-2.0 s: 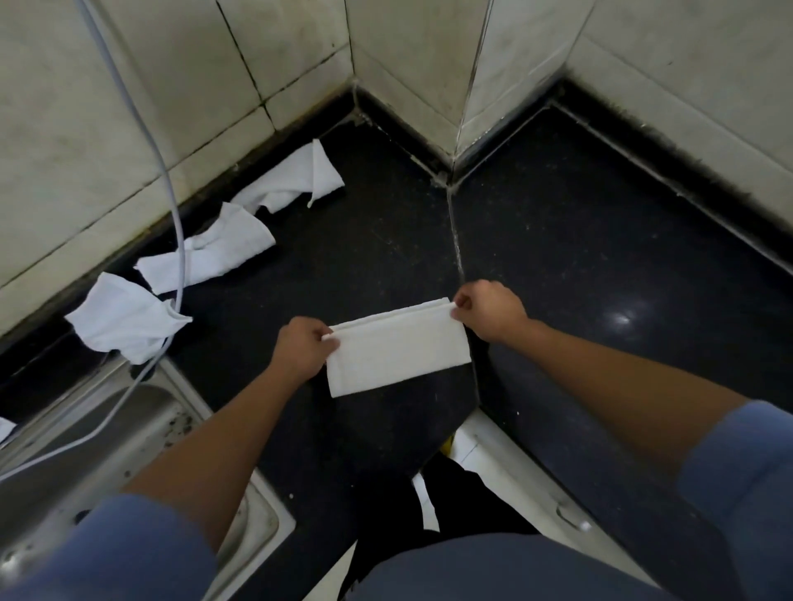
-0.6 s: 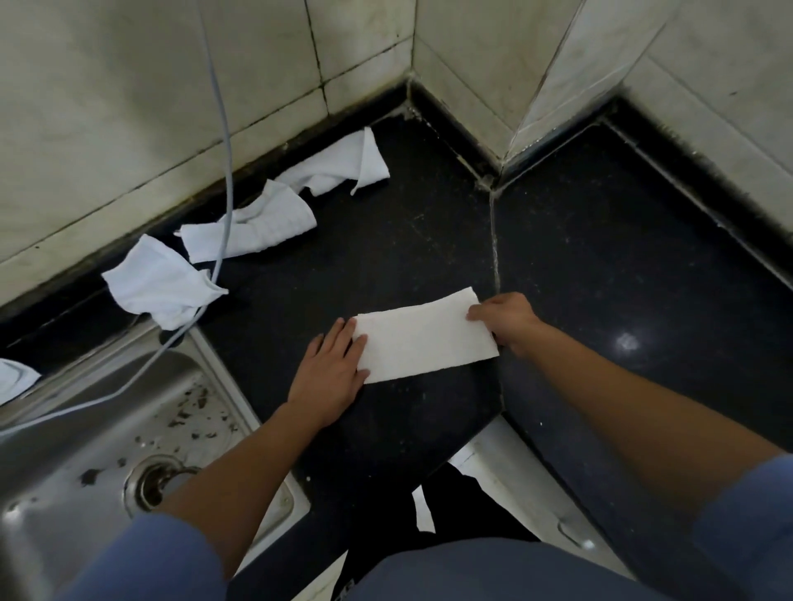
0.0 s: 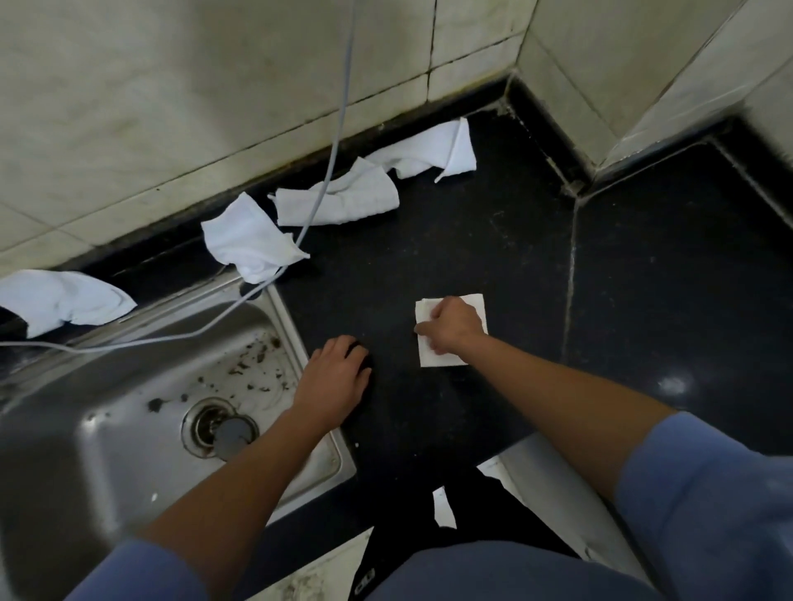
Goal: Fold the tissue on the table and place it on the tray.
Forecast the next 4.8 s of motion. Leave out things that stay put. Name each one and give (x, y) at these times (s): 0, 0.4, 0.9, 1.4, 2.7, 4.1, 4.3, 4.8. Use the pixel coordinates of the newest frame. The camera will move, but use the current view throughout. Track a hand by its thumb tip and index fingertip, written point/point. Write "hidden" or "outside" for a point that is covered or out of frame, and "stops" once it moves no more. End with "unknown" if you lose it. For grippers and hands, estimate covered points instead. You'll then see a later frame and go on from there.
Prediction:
white tissue: (451, 332) (451, 332) (455, 332) (452, 337) outside hidden hidden hidden
left hand: (369, 367)/(365, 349) (437, 338)/(436, 303) (411, 341)/(401, 305) (368, 394)/(353, 375) outside unknown
right hand: (414, 329)/(433, 325) (466, 326)/(466, 299) (464, 320)/(478, 277) (440, 331)/(447, 309) outside unknown

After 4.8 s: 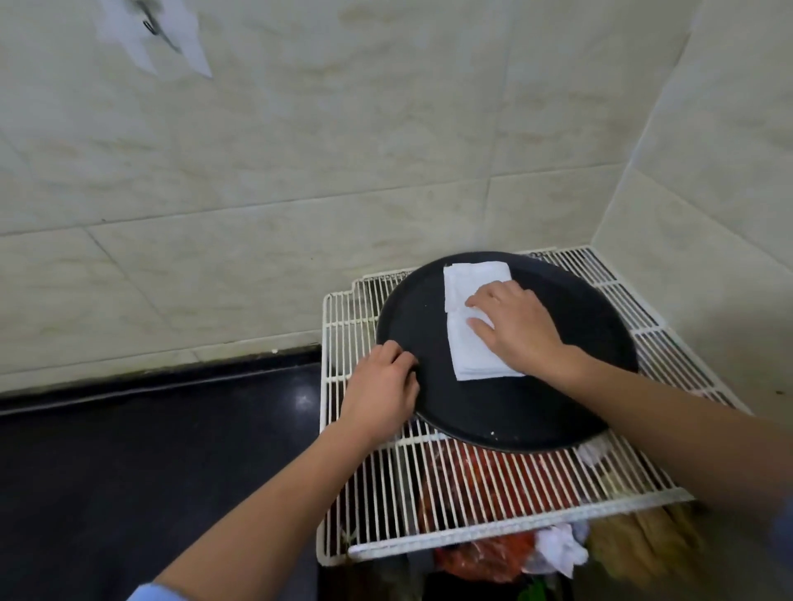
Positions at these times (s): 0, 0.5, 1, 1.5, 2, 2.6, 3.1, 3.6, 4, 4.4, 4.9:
left hand: (415, 371)/(416, 363) (377, 381)/(378, 369) outside outside unknown
right hand: (471, 317)/(470, 301) (446, 333)/(446, 314) outside outside unknown

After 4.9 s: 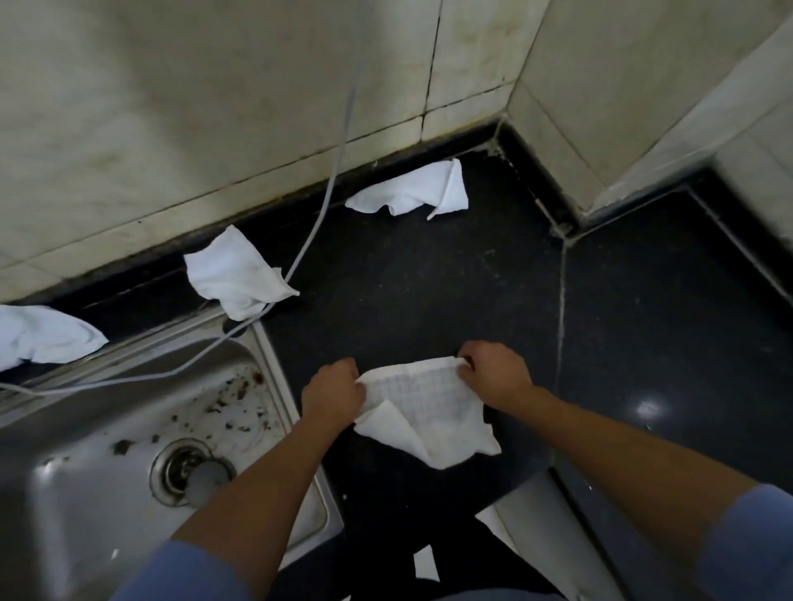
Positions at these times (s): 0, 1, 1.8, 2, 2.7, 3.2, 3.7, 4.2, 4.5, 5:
white tissue: (424, 410) (412, 370) (412, 392) (424, 416) (424, 393) (419, 394) (424, 392) (386, 401) stops
left hand: (356, 382)/(354, 383) (371, 423)/(358, 440) (376, 507)/(379, 483) (370, 482)/(377, 479) (354, 370)/(349, 364) (374, 428)/(366, 437) (356, 455)/(360, 413) (306, 449)/(305, 429) (292, 465)/(292, 447) (367, 413)/(363, 371)
right hand: (461, 362)/(460, 354) (475, 398)/(484, 387) (496, 457)/(498, 447) (500, 460)/(494, 454) (483, 358)/(485, 348) (470, 414)/(470, 415) (476, 377)/(489, 360) (382, 387)/(390, 387) (350, 398)/(359, 405) (405, 410)/(408, 372)

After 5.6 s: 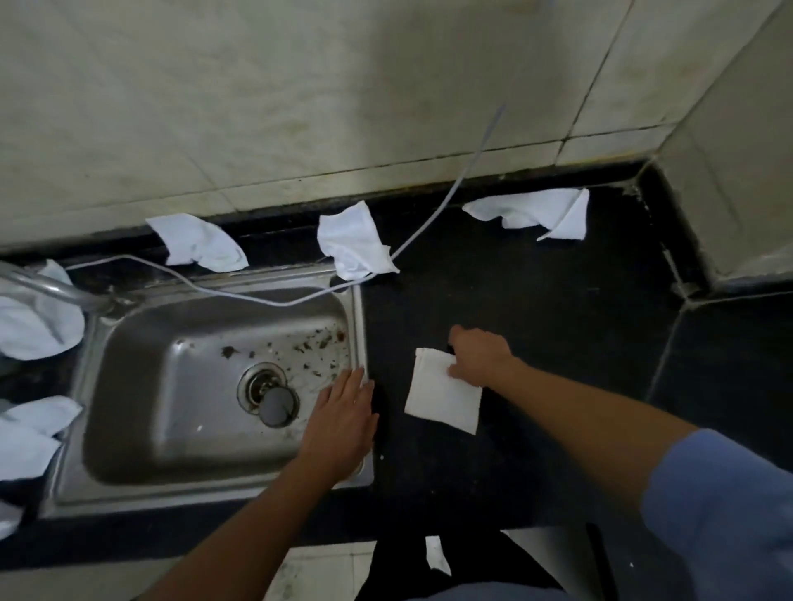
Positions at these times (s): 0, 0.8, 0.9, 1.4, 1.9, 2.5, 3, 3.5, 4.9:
white tissue: (445, 390) (554, 496) (605, 574) outside hidden hidden hidden hidden hidden
left hand: (372, 422)/(367, 388) (421, 429)/(428, 409) (453, 464)/(460, 442) outside unknown
right hand: (450, 367)/(455, 343) (550, 471)/(581, 486) (601, 548)/(628, 564) outside unknown

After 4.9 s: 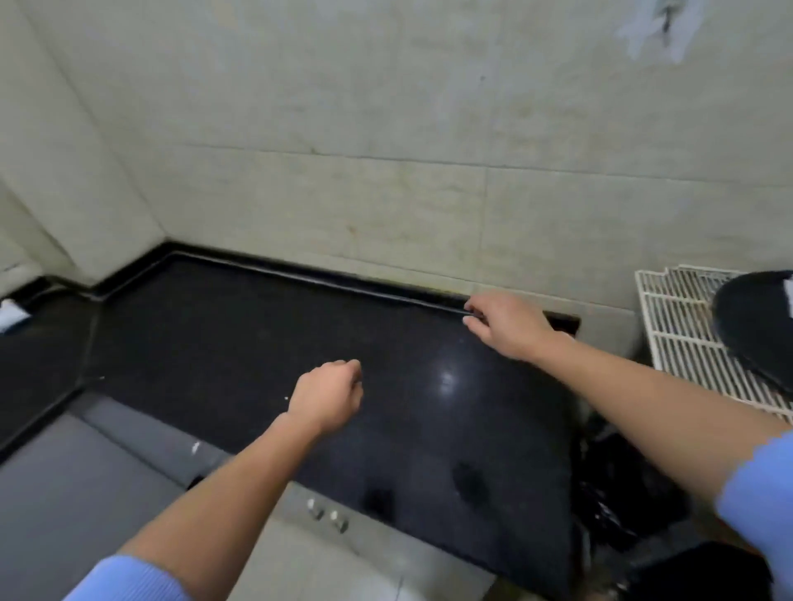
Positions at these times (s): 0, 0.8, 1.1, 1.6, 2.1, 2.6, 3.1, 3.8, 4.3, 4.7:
white tissue: (11, 315) (11, 315) (11, 315) (11, 315) (11, 315) outside outside outside outside outside
left hand: (358, 380)/(356, 378) outside outside outside outside outside outside outside outside outside
right hand: (464, 314)/(466, 308) (98, 365)/(105, 358) (1, 371)/(7, 366) outside outside outside outside outside outside outside

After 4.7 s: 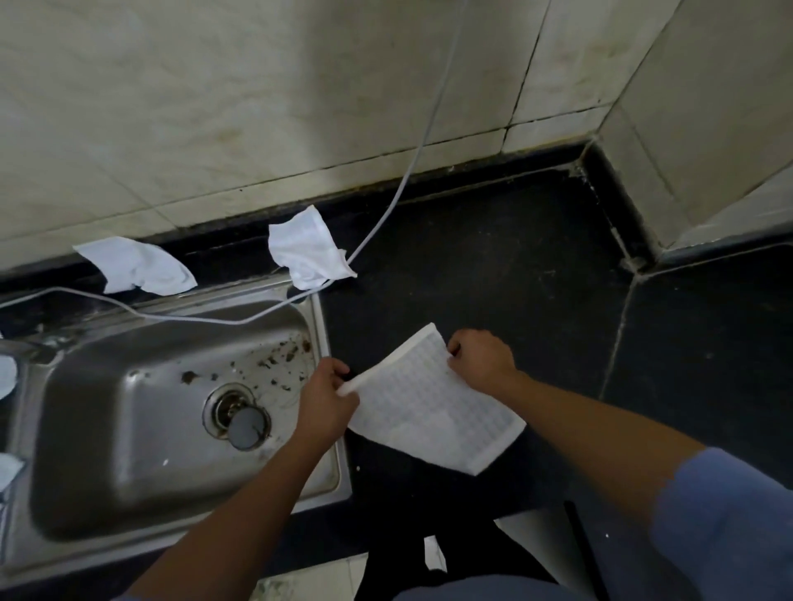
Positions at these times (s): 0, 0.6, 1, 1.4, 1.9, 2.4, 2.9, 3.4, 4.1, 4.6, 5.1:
white tissue: (429, 404) (451, 361) (454, 363) (450, 371) (451, 386) (454, 356) (449, 345) (450, 354) (413, 357) (407, 356) (418, 356)
left hand: (352, 399)/(348, 376) (407, 380)/(390, 386) (411, 375)/(401, 377) (427, 436)/(415, 415) (389, 454)/(396, 449) (385, 328)/(394, 329) (408, 387)/(410, 382) (380, 391)/(387, 368) (333, 403)/(335, 377) (363, 381)/(364, 353) (394, 377)/(391, 336)
right hand: (450, 354)/(451, 344) (503, 382)/(501, 367) (495, 428)/(497, 427) (506, 442)/(502, 436) (514, 453)/(515, 453) (507, 321)/(506, 319) (458, 363)/(457, 363) (510, 349)/(519, 344) (408, 348)/(411, 347) (418, 343)/(418, 338) (456, 364)/(456, 328)

